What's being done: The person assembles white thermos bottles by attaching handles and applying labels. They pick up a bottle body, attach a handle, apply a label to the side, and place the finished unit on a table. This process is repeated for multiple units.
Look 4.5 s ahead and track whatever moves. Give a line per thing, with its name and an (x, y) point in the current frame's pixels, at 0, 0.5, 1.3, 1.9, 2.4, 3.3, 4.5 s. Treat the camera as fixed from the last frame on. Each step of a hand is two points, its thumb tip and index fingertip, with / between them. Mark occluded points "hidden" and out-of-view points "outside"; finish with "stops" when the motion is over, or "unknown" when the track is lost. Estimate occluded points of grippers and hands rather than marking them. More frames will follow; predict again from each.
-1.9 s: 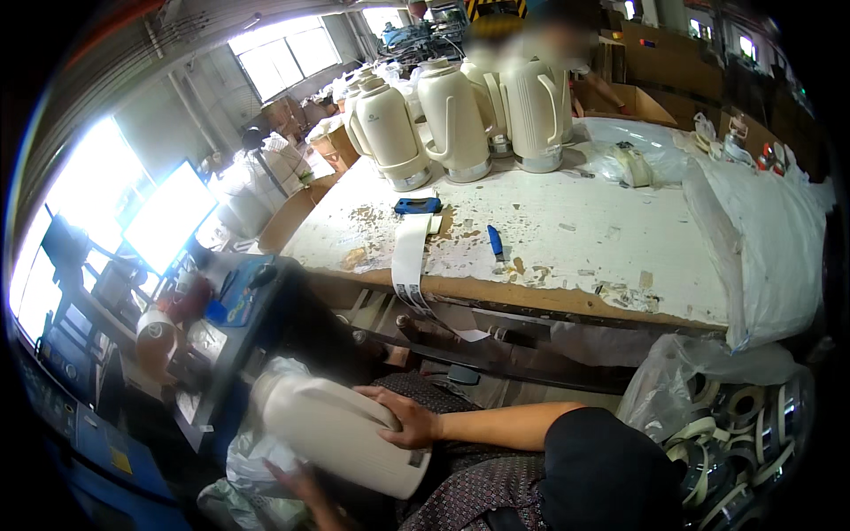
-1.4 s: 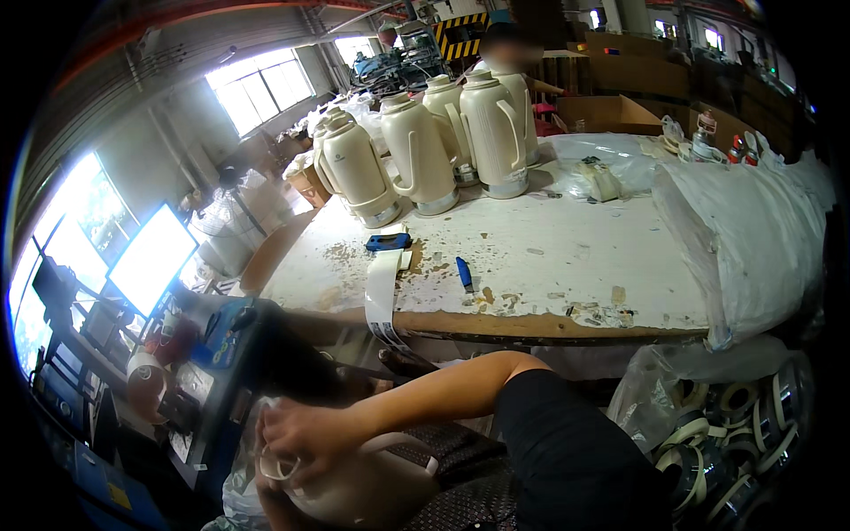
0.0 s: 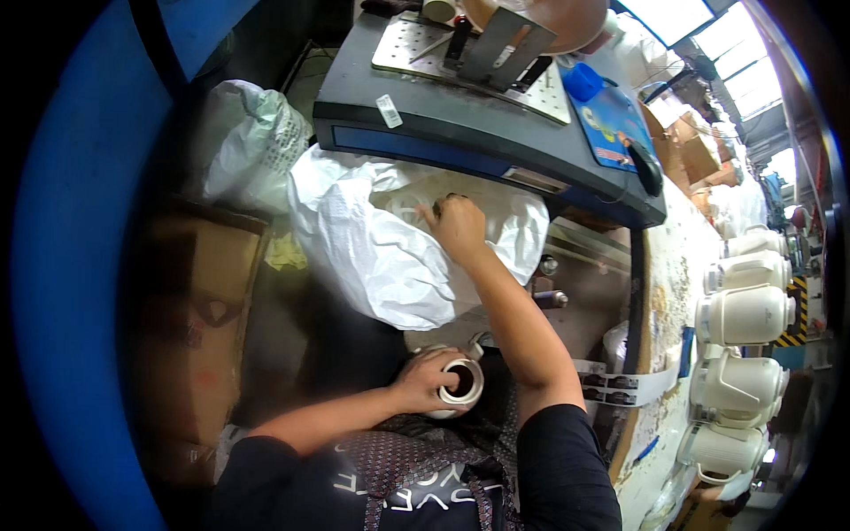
white thermos body: (449, 381) (448, 387) (520, 478) (497, 456) (509, 409) outside hidden
white thermos body: (538, 16) (538, 16) (538, 16) (538, 16) (538, 16) (214, 113) (474, 373)
translucent sealing ring: hidden (539, 294) (543, 456) hidden hidden hidden hidden
left hand: (462, 406)/(447, 388) (458, 407)/(446, 386) (506, 483)/(551, 418) (498, 478)/(508, 464) (460, 222)/(469, 226) (227, 244)/(201, 219) (502, 257)/(503, 223)
right hand: (425, 207)/(442, 208) (546, 297)/(543, 302) (538, 476)/(552, 454) (516, 478)/(509, 476) (567, 437)/(579, 426) (546, 30)/(566, 1) outside

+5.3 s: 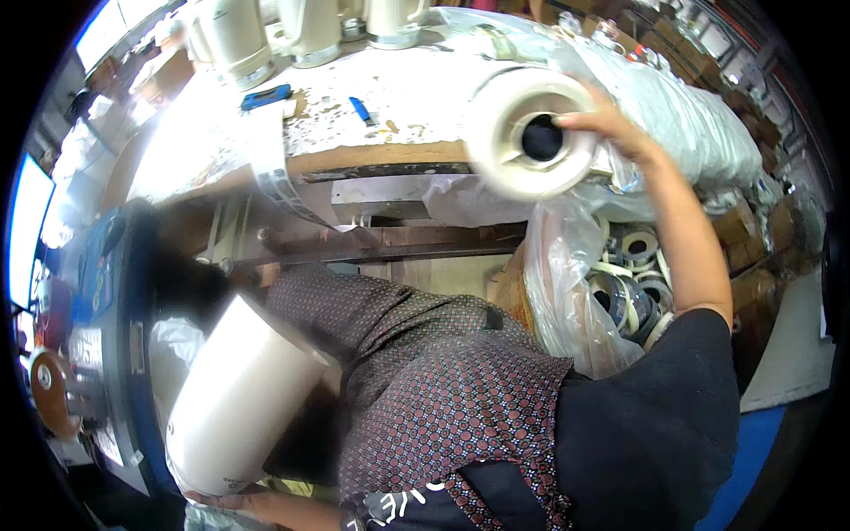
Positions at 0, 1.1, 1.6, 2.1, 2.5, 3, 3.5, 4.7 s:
white thermos body: (242, 396) (242, 436) (205, 394) (271, 356) (260, 360) (294, 320) (281, 380) (286, 410)
thermos base with chrome band: (534, 134) (262, 326) (230, 273) (344, 273) (328, 330) hidden hidden hidden
white U-shaped carry handle: hidden hidden hidden hidden (632, 121) (524, 89) (494, 84) (193, 362)
left hand: (185, 490)/(180, 460) (266, 523)/(251, 497) (218, 516)/(210, 496) (196, 426)/(171, 411) (197, 394)/(173, 380) (274, 347)/(244, 353) (284, 412)/(266, 427) (260, 405)/(245, 402)
right hand: (569, 134)/(551, 121) (298, 375)/(240, 327) (243, 302)/(236, 276) (284, 250)/(286, 264) (610, 136)/(625, 132) (515, 138)/(515, 131) (516, 83)/(527, 86) (251, 322)/(248, 322)

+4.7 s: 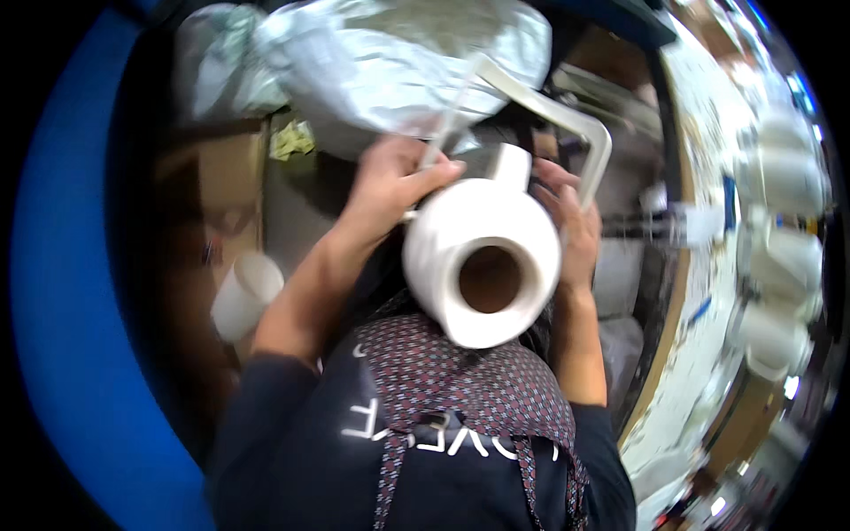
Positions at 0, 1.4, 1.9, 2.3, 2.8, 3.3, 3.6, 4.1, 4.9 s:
white thermos body: (482, 259) (706, 308) (760, 367) stops
white thermos body: (247, 296) (247, 296) (247, 296) (247, 296) (247, 296) (247, 296) (251, 296) (538, 90) (522, 193)
thermos base with chrome band: hidden (560, 272) (727, 338) (721, 354) stops
white U-shaped carry handle: (538, 102) (688, 334) (754, 365) (745, 370) stops
printed sticker label: hidden hidden hidden (658, 217) (662, 215) (612, 266) (614, 239) (583, 248) (500, 271)
left hand: (459, 186)/(448, 147) (470, 234)/(479, 241) (444, 238)/(445, 233) (453, 242)/(454, 234) (462, 247)/(465, 234) (314, 212)/(299, 191) (262, 309)/(255, 296) (499, 337)/(508, 318) (459, 292)/(445, 259)
right hand: (569, 189)/(560, 173) (719, 391)/(719, 370) (752, 343)/(757, 385) (663, 217)/(676, 210) (672, 214)/(677, 211) (629, 268)/(639, 265) (636, 247)/(636, 242) (631, 155)/(724, 119) (535, 274)/(539, 269)

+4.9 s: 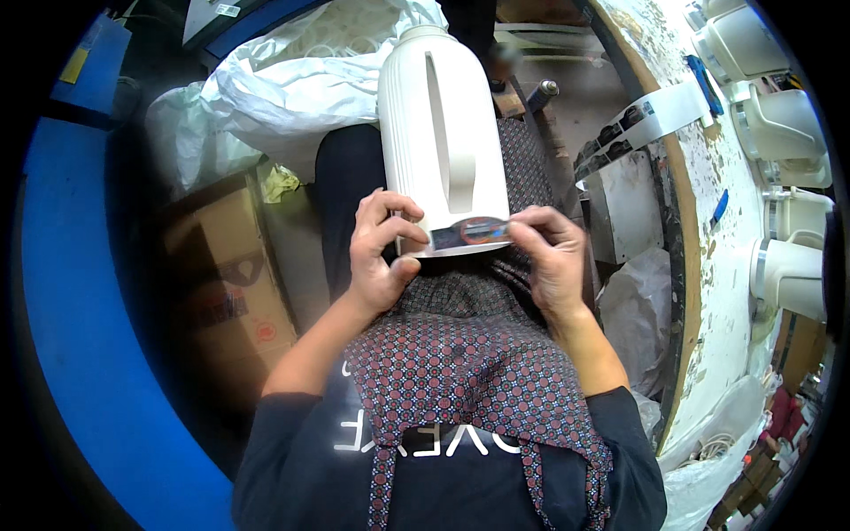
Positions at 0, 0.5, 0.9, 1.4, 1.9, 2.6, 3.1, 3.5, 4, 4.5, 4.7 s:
white thermos body: (441, 139) (439, 142) (438, 144) (397, 170) (472, 231) (447, 189) (438, 192) (424, 194) (516, 199) (495, 195) (495, 200)
translucent sealing ring: hidden hidden hidden hidden hidden hidden hidden (530, 186) (554, 184) hidden hidden
printed sticker label: (467, 234) (458, 236) (452, 239) (490, 275) hidden hidden hidden hidden hidden hidden hidden
clear plastic wrap: hidden hidden hidden (303, 32) (455, 150) hidden hidden hidden hidden hidden hidden
left hand: (420, 263)/(414, 239) (433, 230)/(416, 235) (414, 229)/(390, 216) (303, 88)/(327, 24) (423, 218)/(484, 64) (467, 220)/(469, 166) (443, 213)/(420, 199) (422, 217)/(391, 198) (527, 265)/(545, 141) (534, 258)/(540, 126) (528, 262)/(549, 164)
right hand: (510, 228)/(513, 220) (488, 233)/(491, 228) (493, 230)/(515, 211) (495, 218)/(493, 193) (464, 177)/(494, 171) unknown

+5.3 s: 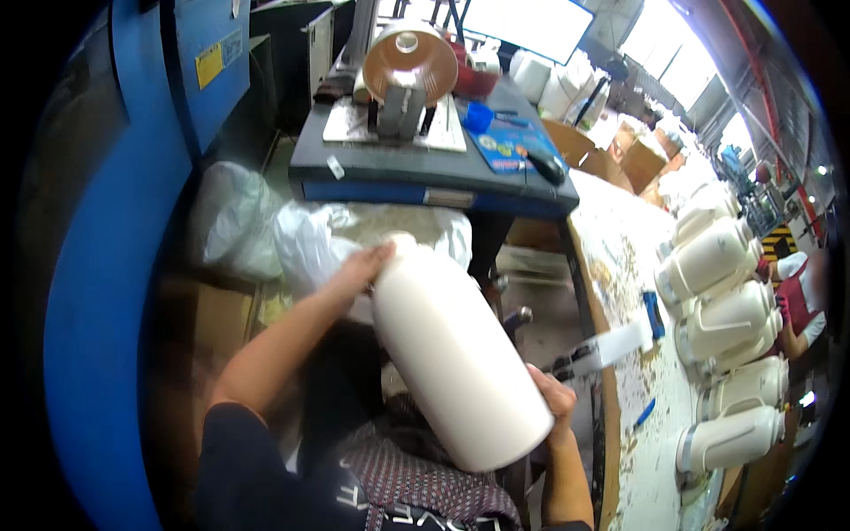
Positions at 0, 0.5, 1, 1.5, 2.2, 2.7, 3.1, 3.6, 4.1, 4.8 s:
white thermos body: (410, 64) (375, 51) (224, 171) (293, 235) (420, 381) (400, 361) (395, 349) (407, 359) (402, 332) (443, 339)
white thermos body: (458, 356) (518, 47) (413, 69) stops
thermos base with chrome band: hidden hidden hidden hidden hidden hidden hidden hidden (635, 489) (562, 368)
left hand: (384, 241)/(389, 249) (344, 68)/(351, 63) (239, 261)/(228, 245) (233, 304)/(234, 270) (342, 285)/(356, 283) (333, 258)/(358, 265) (333, 255)/(361, 268) (335, 264)/(366, 278) (333, 259)/(352, 254) (338, 273)/(345, 268)
right hand: (531, 387)/(531, 368) (527, 95)/(533, 93) (453, 83)/(456, 69) (399, 323)/(406, 266) (491, 428)/(497, 408) (618, 493)/(616, 492) outside outside (625, 497)/(655, 480) (537, 395)/(578, 359)

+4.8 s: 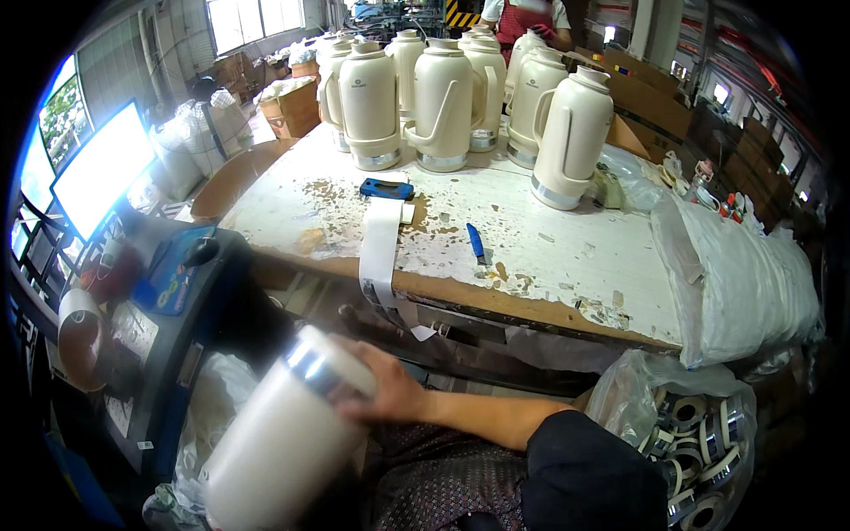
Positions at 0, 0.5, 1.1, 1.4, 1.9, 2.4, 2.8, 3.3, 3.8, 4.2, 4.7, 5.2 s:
white thermos body: (282, 445) (276, 453) (354, 515) (337, 493) (309, 454) (336, 438) (334, 465) (312, 494) (319, 497) (323, 486) (320, 502) (323, 481)
white U-shaped carry handle: hidden hidden hidden hidden (692, 268) (608, 237) (551, 250) (293, 301) (269, 378) (222, 428) (264, 423) (271, 407)
left hand: (223, 486)/(223, 476) (225, 502)/(225, 497) outside outside/(289, 528) (264, 452)/(248, 443) (311, 433)/(296, 439) (326, 476)/(303, 484) (330, 518)/(303, 520) outside/(310, 524) (302, 524)/(267, 513) (276, 459)/(282, 442) (268, 465)/(280, 446)
right hand: (340, 408)/(335, 341) (332, 400)/(323, 353) (313, 438)/(313, 443) (386, 357)/(377, 338) (678, 275)/(688, 275) (622, 285)/(624, 284) (585, 266)/(598, 257) (350, 340)/(342, 361) (308, 423)/(307, 419) (310, 456)/(294, 446) (310, 476)/(293, 455) (324, 477)/(307, 468)

